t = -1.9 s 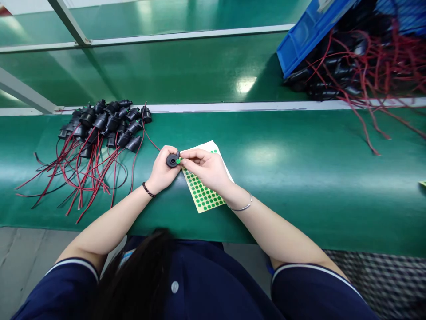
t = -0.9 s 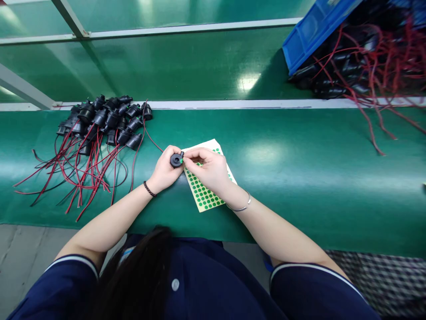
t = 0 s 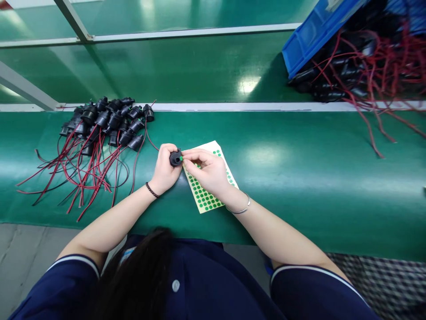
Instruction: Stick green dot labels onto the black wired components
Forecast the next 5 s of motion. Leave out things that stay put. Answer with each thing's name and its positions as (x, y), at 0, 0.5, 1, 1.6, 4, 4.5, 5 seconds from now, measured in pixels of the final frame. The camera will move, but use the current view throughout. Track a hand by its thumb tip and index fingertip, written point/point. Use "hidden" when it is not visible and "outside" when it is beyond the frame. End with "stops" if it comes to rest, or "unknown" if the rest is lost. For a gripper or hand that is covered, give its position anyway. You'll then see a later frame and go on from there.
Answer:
black component with red and black wires: (176, 158) (177, 164) (180, 163) outside hidden hidden hidden
bunch of black wired components: hidden hidden hidden hidden (339, 77) (342, 51) (212, 29)
green dot label: (181, 158) hidden hidden outside hidden hidden hidden
left hand: (180, 159)/(177, 155) (180, 161)/(178, 157) (178, 159)/(181, 155) outside unknown
right hand: (185, 161)/(182, 162) (184, 166)/(184, 169) (184, 165)/(183, 167) (215, 148)/(211, 139) (349, 64)/(362, 53) outside outside

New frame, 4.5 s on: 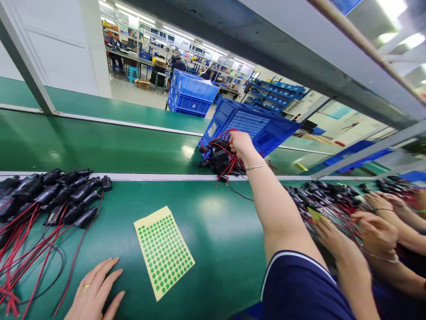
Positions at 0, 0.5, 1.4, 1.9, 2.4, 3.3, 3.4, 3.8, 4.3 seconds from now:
bunch of black wired components: (222, 157) (163, 138) (154, 162) (156, 163) stops
black component with red and black wires: hidden hidden hidden hidden (103, 217) (137, 237) stops
left hand: (122, 290)/(122, 270) (117, 291)/(118, 272) (133, 254)/(136, 242) (124, 214)/(116, 201) (119, 216)/(120, 205) (137, 235)/(140, 234) stops
right hand: (220, 135)/(222, 133) (174, 114)/(171, 123) (152, 171)/(151, 169) (132, 166)/(132, 158) (132, 212)/(131, 201) (146, 228)/(144, 226) (146, 228)/(145, 227) (146, 228)/(144, 229) (146, 229)/(143, 231)

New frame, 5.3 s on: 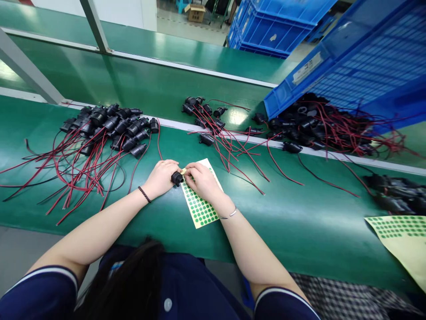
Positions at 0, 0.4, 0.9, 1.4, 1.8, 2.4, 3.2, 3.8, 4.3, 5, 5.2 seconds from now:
black component with red and black wires: (176, 178) (171, 159) (176, 174) (176, 175) (177, 175) (178, 175) (176, 173) (177, 174) (178, 175) (177, 173) (176, 171)
green dot label: hidden (193, 169) (184, 179) hidden hidden hidden (183, 174) (184, 175) (185, 177) (184, 174) hidden
left hand: (177, 176)/(180, 175) (176, 166)/(173, 156) (179, 179)/(179, 170) (179, 178)/(180, 171) (179, 178)/(180, 171) (179, 180)/(181, 170) (181, 179)/(179, 168) (182, 179)/(180, 169) (183, 179)/(181, 171) (182, 178)/(180, 169) (179, 177)/(178, 167)
right hand: (186, 175)/(184, 177) (193, 168)/(194, 171) (183, 180)/(187, 182) (182, 180)/(186, 181) (184, 180)/(186, 180) (182, 182)/(188, 174) (184, 176)/(186, 173) (187, 177)/(185, 177) (188, 175)/(187, 175) (187, 175)/(185, 175) (185, 177)/(183, 177)

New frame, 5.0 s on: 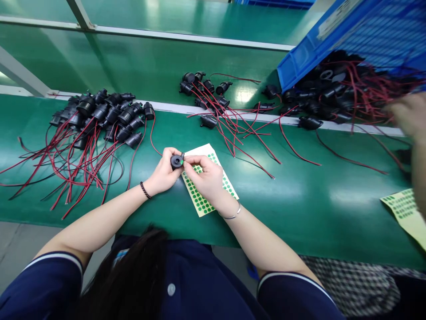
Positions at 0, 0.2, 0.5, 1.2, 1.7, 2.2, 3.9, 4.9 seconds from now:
black component with red and black wires: (176, 162) (175, 160) (176, 163) (179, 171) (160, 146) hidden hidden hidden
black component with red and black wires: hidden hidden hidden hidden hidden hidden (156, 137) (176, 160)
green dot label: (182, 163) hidden hidden hidden (161, 140) hidden hidden hidden
left hand: (182, 166)/(179, 157) (178, 166)/(177, 155) (177, 164)/(176, 158) (177, 166)/(179, 166) (172, 150)/(162, 143) unknown
right hand: (186, 163)/(184, 163) (184, 165)/(182, 166) (184, 167)/(184, 166) (185, 173)/(186, 174) (192, 157)/(188, 155) (209, 147)/(211, 146) (184, 161)/(183, 158) (183, 162)/(179, 158)

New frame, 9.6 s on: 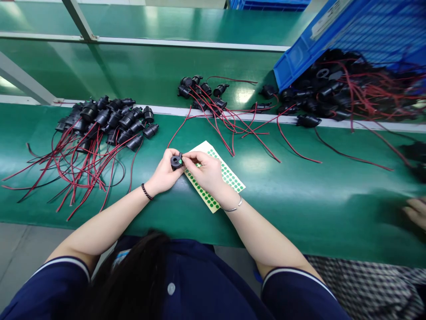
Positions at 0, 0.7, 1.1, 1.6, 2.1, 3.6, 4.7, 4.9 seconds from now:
yellow sheet of green dot labels: (211, 177) (211, 177) (211, 177) (211, 177) (211, 177) (211, 177) (205, 185) (201, 180)
black component with red and black wires: (176, 162) (175, 160) (174, 159) (176, 162) outside hidden hidden hidden
black component with red and black wires: hidden hidden hidden hidden hidden (171, 121) (158, 141) (168, 157)
green dot label: (181, 161) (178, 159) (178, 160) (112, 147) outside hidden hidden hidden
left hand: (184, 166)/(179, 157) (184, 164)/(176, 156) (177, 162)/(175, 153) (177, 161)/(181, 156) outside (182, 122)/(170, 107) (162, 142)/(164, 140) (176, 162)/(170, 158)
right hand: (185, 159)/(180, 159) (184, 159)/(178, 160) (182, 161)/(179, 162) (181, 164)/(181, 165) (193, 150)/(191, 152) (179, 114)/(179, 118) (208, 165)/(208, 159) (211, 166)/(213, 157)

